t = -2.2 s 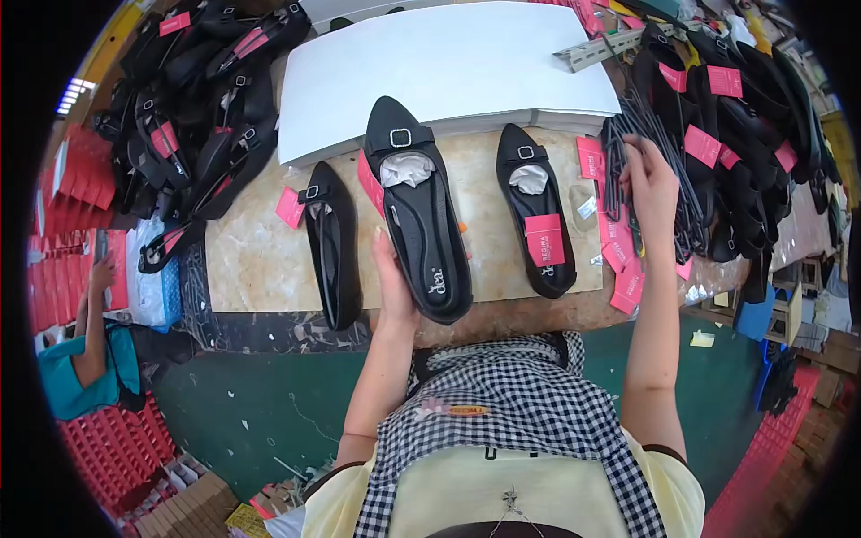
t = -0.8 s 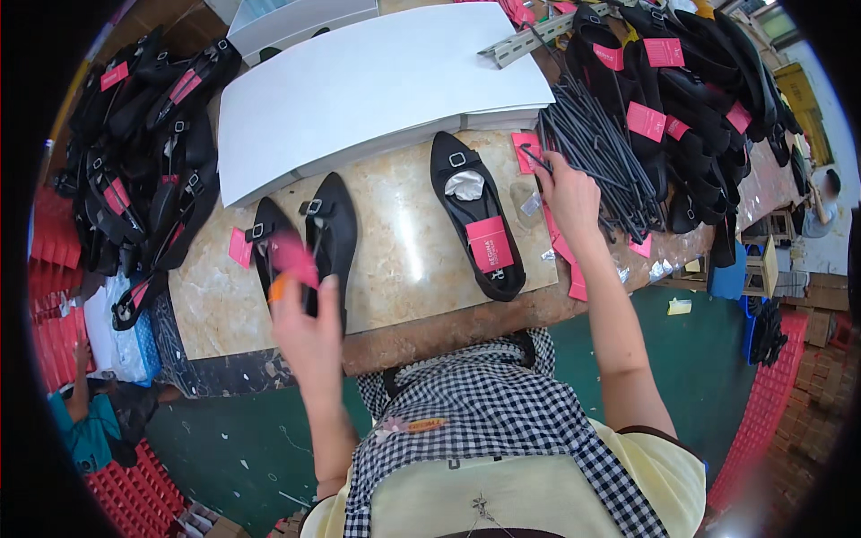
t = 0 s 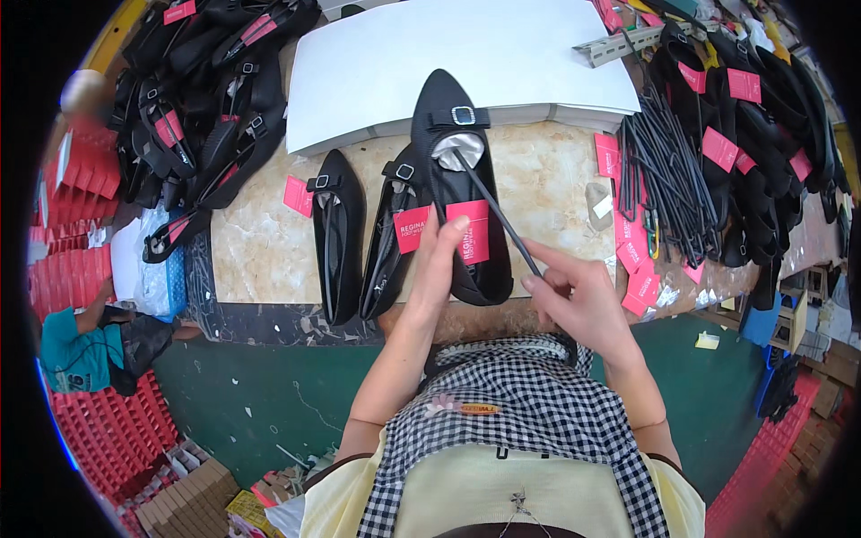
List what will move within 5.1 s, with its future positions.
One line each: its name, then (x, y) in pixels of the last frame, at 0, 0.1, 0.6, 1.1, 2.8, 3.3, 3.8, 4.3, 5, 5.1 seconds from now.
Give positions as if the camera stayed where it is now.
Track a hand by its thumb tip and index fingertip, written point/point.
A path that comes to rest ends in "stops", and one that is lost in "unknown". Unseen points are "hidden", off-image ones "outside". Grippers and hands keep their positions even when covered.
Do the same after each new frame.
black buckled flat shoe: (460, 191) (458, 192) (453, 212) (475, 210) hidden hidden hidden hidden hidden hidden
black buckled flat shoe: hidden hidden hidden hidden hidden hidden (601, 132) (374, 251) (417, 227) (417, 227)
black buckled flat shoe: hidden hidden hidden hidden hidden hidden (579, 103) (482, 205) (477, 205) (483, 197)
black buckled flat shoe: hidden hidden hidden hidden hidden hidden hidden hidden (631, 140) (561, 205)
dark plastic support stick: (498, 213) (493, 207) (460, 198) (494, 202) hidden hidden hidden hidden hidden hidden
left hand: (459, 217)/(468, 202) (463, 225)/(463, 202) (438, 249)/(468, 216) (484, 241)/(479, 211) (135, 166)/(125, 162) (555, 238)/(578, 206) (568, 213)/(539, 157) (341, 267)/(368, 253) (515, 312)/(500, 291) (538, 267)/(517, 245)
right hand: (528, 285)/(520, 241) (519, 270)/(511, 234) (481, 245)/(480, 211) (495, 247)/(486, 212) (731, 196)/(730, 185) (753, 138)/(751, 141) (628, 225)/(638, 227) (474, 279)/(486, 270) (657, 218)/(654, 201) (588, 294)/(581, 279)

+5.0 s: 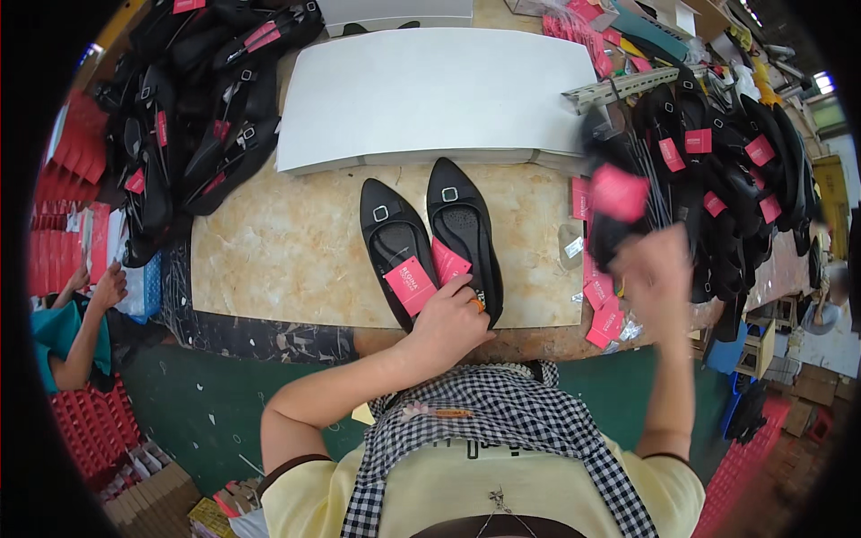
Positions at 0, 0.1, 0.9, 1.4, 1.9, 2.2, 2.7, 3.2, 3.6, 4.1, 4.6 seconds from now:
black buckled flat shoe: (615, 188) (542, 244) (528, 223) (527, 233) (542, 241) (527, 238) stops
white tissue paper sheet: hidden hidden (567, 335) (556, 258) (526, 221) stops
white tissue paper sheet: hidden hidden hidden hidden hidden (464, 98) (531, 317) (455, 258) (460, 220) (455, 210) (455, 210)
white tissue paper sheet: hidden hidden hidden hidden hidden hidden hidden hidden hidden (445, 91) (454, 288)
left hand: (490, 341)/(477, 320) (516, 302)/(498, 279) (550, 347)/(558, 320) (562, 329)/(541, 281) (560, 352)/(539, 294) (447, 87)/(443, 55) (530, 313)/(532, 290) (507, 338)/(486, 297) (512, 341)/(496, 305) (456, 95)/(447, 75) (418, 251)/(410, 228)
right hand: (631, 262)/(630, 247) (560, 328)/(555, 314) (550, 310)/(527, 283) (563, 256)/(557, 233) (522, 216)/(537, 184) (564, 262)/(573, 234) (550, 281)/(525, 256) (483, 252)/(472, 224) (470, 218)/(472, 166) (532, 253)/(544, 206) (474, 262)/(470, 206)

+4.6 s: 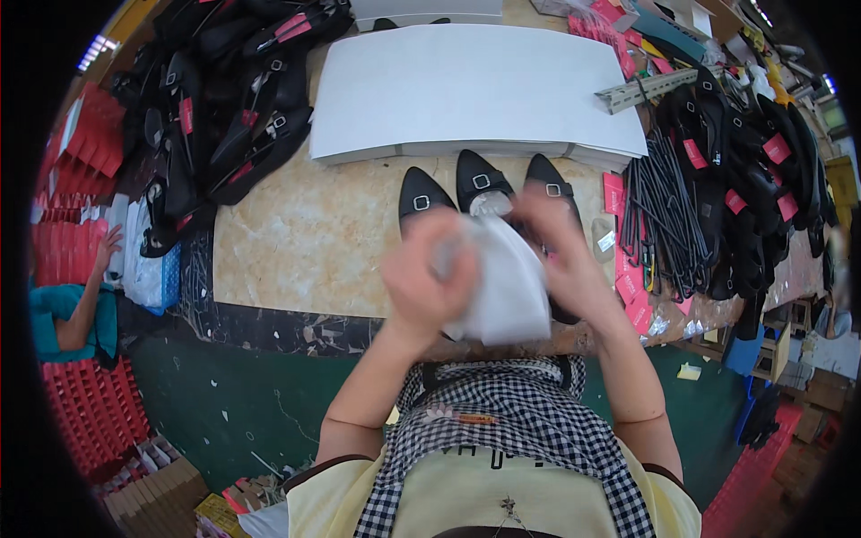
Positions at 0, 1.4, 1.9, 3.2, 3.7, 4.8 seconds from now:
black buckled flat shoe: (424, 215) (435, 251) (431, 212) (418, 240) (326, 264) (326, 264)
black buckled flat shoe: (487, 202) (487, 202) (487, 202) (487, 202) (496, 237) (435, 213)
dark plastic support stick: hidden (637, 232) (609, 219) (421, 247) (316, 271) (316, 271)
dark plastic support stick: hidden hidden hidden (528, 228) (563, 193) (454, 223)
white tissue paper sheet: (490, 204) (490, 204) (490, 204) (490, 204) (489, 207) (425, 185)
white tissue paper sheet: (498, 280) (424, 216) (428, 169) hidden hidden hidden
left hand: (465, 241)/(458, 218) (414, 279)/(403, 248) (404, 235)/(448, 232) (393, 273)/(432, 269) (484, 267)/(468, 241) (416, 273)/(450, 238)
right hand: (515, 255)/(510, 200) (637, 231)/(643, 234) (578, 292)/(584, 256) (540, 178)/(517, 200) (595, 245)/(593, 212) (476, 276)/(481, 245)

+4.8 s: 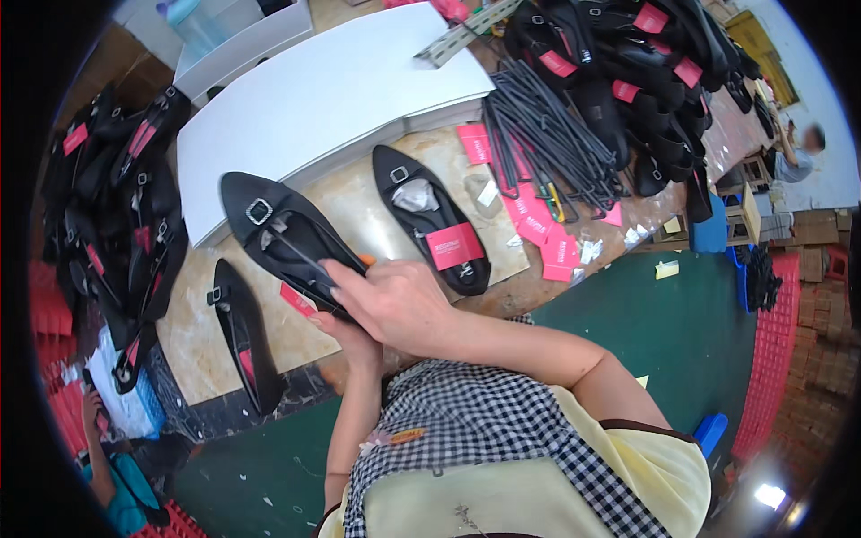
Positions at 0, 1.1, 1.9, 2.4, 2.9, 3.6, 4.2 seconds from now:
black buckled flat shoe: (245, 338) (245, 338) (245, 338) (215, 363) hidden hidden hidden
black buckled flat shoe: (299, 252) (282, 296) (282, 296) (227, 300) hidden hidden hidden
black buckled flat shoe: (432, 221) (335, 238) (362, 275) (251, 336) hidden hidden hidden
black buckled flat shoe: hidden hidden hidden hidden hidden (571, 10) (340, 259)
dark plastic support stick: hidden (374, 246) (385, 280) (270, 330) hidden hidden hidden
white tissue paper sheet: (414, 196) (315, 213) (361, 257) hidden hidden hidden hidden
left hand: (305, 314)/(335, 263) (322, 269)/(361, 252) (356, 302)/(332, 273) (246, 338)/(197, 302) (86, 297)/(82, 285) (436, 186)/(418, 141) (302, 284)/(332, 266)
right hand: (347, 296)/(338, 266) (429, 286)/(410, 255) (443, 270)/(421, 236) (442, 264)/(423, 248) (506, 256)/(495, 236) (554, 75)/(556, 72) (547, 45)/(558, 55)

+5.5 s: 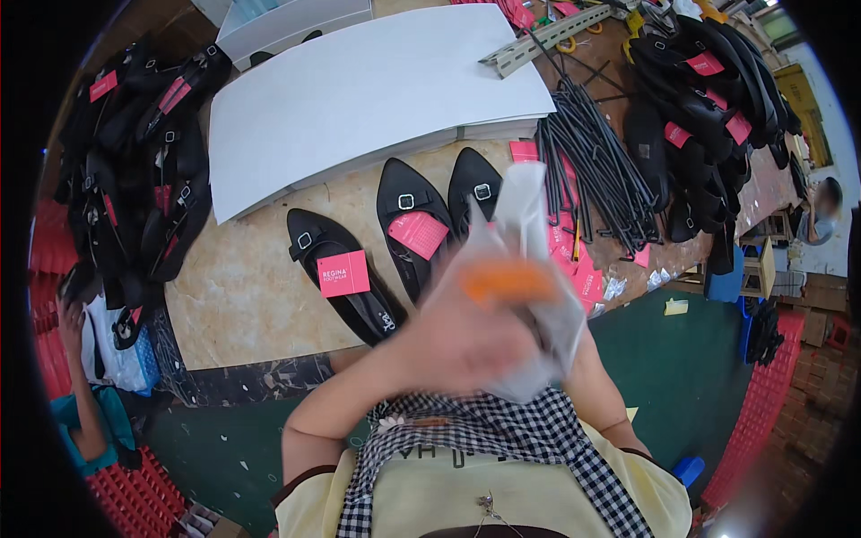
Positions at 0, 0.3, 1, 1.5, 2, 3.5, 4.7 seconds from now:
black buckled flat shoe: (476, 202) (476, 202) (483, 231) (483, 210) stops
white tissue paper sheet: (527, 289) (481, 260) (481, 214) (483, 197) stops
white tissue paper sheet: hidden hidden hidden (364, 96) (471, 282) (381, 199) (393, 211)
left hand: (511, 327)/(513, 316) (445, 219)/(450, 199) (533, 323)/(508, 279) (355, 96)/(344, 70) (443, 268)/(429, 251) (472, 328)/(441, 310) (309, 87)/(307, 66)
right hand: (526, 268)/(498, 256) (485, 292)/(499, 219) (488, 210)/(492, 172) (516, 237)/(521, 198) (486, 263)/(485, 209) (387, 210)/(392, 178) (400, 247)/(393, 196)

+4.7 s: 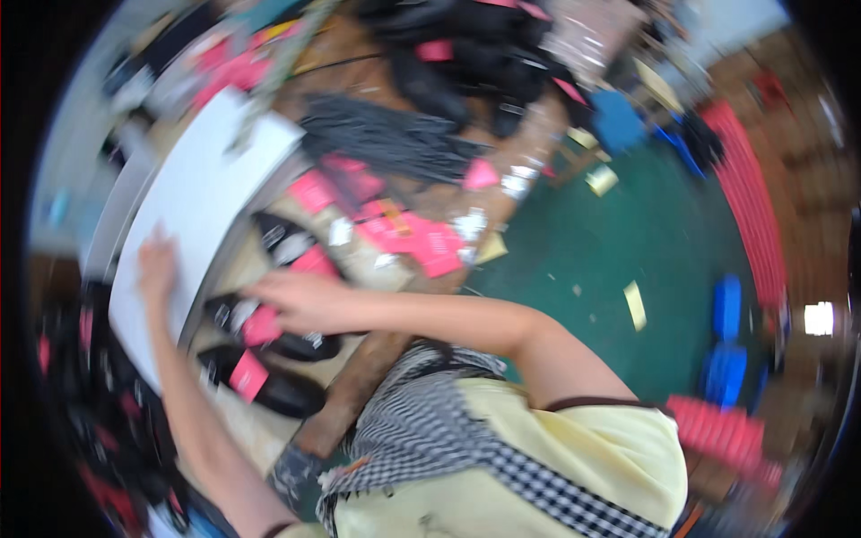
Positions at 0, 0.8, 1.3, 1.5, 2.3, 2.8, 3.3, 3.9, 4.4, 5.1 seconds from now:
black buckled flat shoe: (261, 381) (261, 381) (259, 376) (262, 377) (238, 388) (231, 355) (237, 366) (232, 436) stops
black buckled flat shoe: (272, 328) (272, 328) (272, 328) (272, 328) (272, 328) (272, 328) (272, 328) (269, 334) (224, 361) (252, 370)
dark plastic support stick: hidden hidden hidden hidden (371, 174) (245, 339) (241, 350) (228, 449) stops
dark plastic support stick: hidden hidden hidden hidden hidden hidden hidden (402, 202) (241, 349) (245, 371)
white tissue paper sheet: (242, 315) (242, 315) (242, 315) (242, 315) (242, 315) (242, 315) (242, 315) (240, 319) (197, 342) (224, 349)
white tissue paper sheet: (188, 222) (269, 419) (240, 376) (238, 375) (203, 369) (205, 335) (206, 343) hidden hidden hidden
left hand: (155, 258)/(145, 243) (218, 384)/(202, 364) (348, 383)/(307, 376) (345, 384)/(304, 380) (228, 429)/(243, 378) (230, 406)/(246, 355) (248, 418)/(259, 360) (276, 362)/(245, 349) (233, 382)/(255, 342) (251, 398)/(271, 365)
right hand: (271, 334)/(238, 303) (269, 404)/(213, 373) (255, 376)/(242, 368) (235, 371)/(220, 354) (378, 184)/(383, 175) (278, 375)/(263, 356) (264, 392)/(246, 365) (393, 183)/(401, 182) (289, 359)/(273, 341) (286, 374)/(270, 357)

